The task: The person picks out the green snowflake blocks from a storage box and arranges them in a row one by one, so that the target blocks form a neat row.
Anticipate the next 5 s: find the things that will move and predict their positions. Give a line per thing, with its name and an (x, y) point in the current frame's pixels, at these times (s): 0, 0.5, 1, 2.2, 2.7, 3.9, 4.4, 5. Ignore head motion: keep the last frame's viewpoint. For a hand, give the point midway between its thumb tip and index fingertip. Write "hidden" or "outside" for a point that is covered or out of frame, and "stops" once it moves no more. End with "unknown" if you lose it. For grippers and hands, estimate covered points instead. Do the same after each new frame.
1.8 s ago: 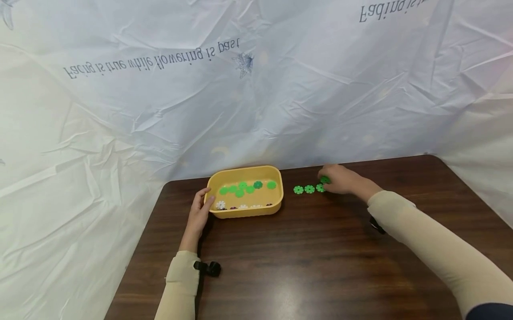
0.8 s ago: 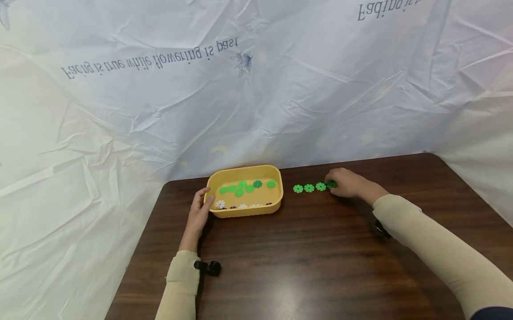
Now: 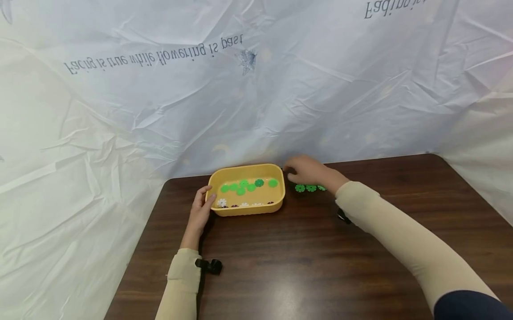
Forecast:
light green snowflake block: (273, 183) (273, 183) hidden (268, 181) (281, 174) (329, 175) (344, 178) (347, 181)
right hand: (287, 174) (268, 186) (271, 190) (264, 185) (277, 177) (327, 179) (342, 181) (344, 185)

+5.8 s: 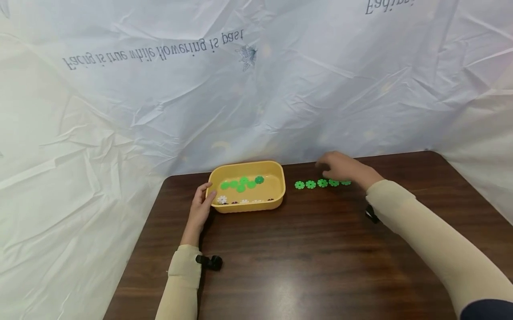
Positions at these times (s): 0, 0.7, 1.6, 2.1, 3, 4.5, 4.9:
dark green snowflake block: (259, 180) (259, 180) (260, 185) (260, 185) (261, 182) (308, 181) (323, 181)
right hand: (322, 170) (266, 179) (267, 189) (265, 192) (262, 188) (304, 186) (320, 184)

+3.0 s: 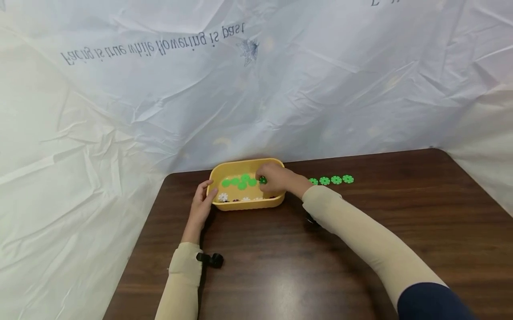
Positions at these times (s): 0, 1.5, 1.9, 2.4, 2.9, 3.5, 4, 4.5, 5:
dark green snowflake block: (262, 180) (310, 179) (325, 180) (341, 180) (362, 177) stops
right hand: (263, 186) (307, 184) (323, 183) (338, 184) (360, 180) (362, 182) (355, 174) (286, 169) (258, 182)

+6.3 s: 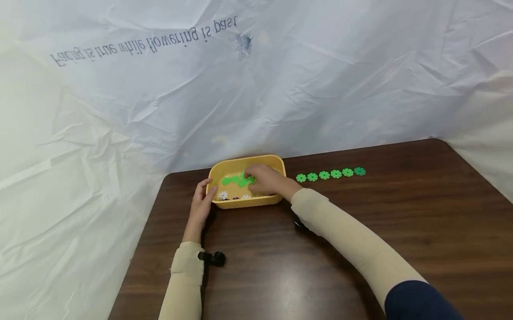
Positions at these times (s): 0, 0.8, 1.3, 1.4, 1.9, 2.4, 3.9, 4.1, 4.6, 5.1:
light green snowflake block: (251, 180) (289, 174) (308, 177) (311, 178) (310, 187) stops
light green snowflake block: (242, 183) (242, 183) (242, 183) (242, 183) (242, 183) (242, 183) (244, 186) (248, 189) (252, 185) (255, 180)
right hand: (248, 182) (286, 176) (305, 179) (307, 181) (311, 189) (311, 188) (254, 193) (256, 190) (252, 190) (251, 180)

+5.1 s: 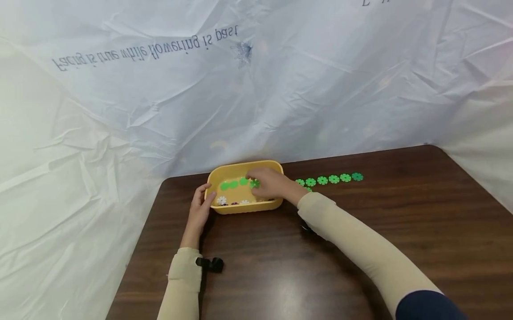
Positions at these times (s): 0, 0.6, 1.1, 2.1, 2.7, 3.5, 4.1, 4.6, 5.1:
light green snowflake block: (254, 184) (275, 179) (297, 181) (319, 189) stops
light green snowflake block: (243, 181) (243, 181) (243, 181) (243, 181) (243, 181) (243, 181) (243, 181) (247, 191) (247, 194)
right hand: (250, 184) (271, 181) (294, 183) (317, 191) (320, 186) (260, 181) (249, 182) (256, 191) (251, 197)

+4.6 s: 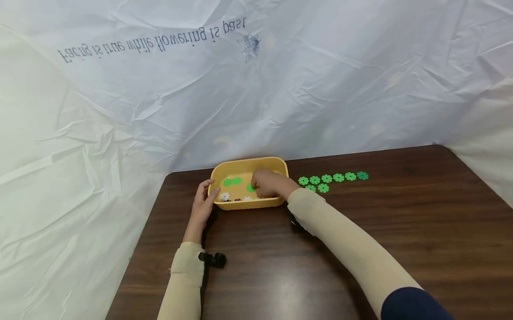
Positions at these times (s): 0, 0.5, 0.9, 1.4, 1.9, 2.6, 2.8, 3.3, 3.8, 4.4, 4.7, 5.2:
light green snowflake block: (251, 188) (251, 191) (252, 189) (250, 185) (264, 179) (310, 180) (324, 182) (336, 185) stops
right hand: (259, 188) (254, 194) (254, 190) (247, 185) (259, 178) (304, 180) (319, 182) (334, 188) (336, 191) (302, 175) (270, 177) (244, 184)

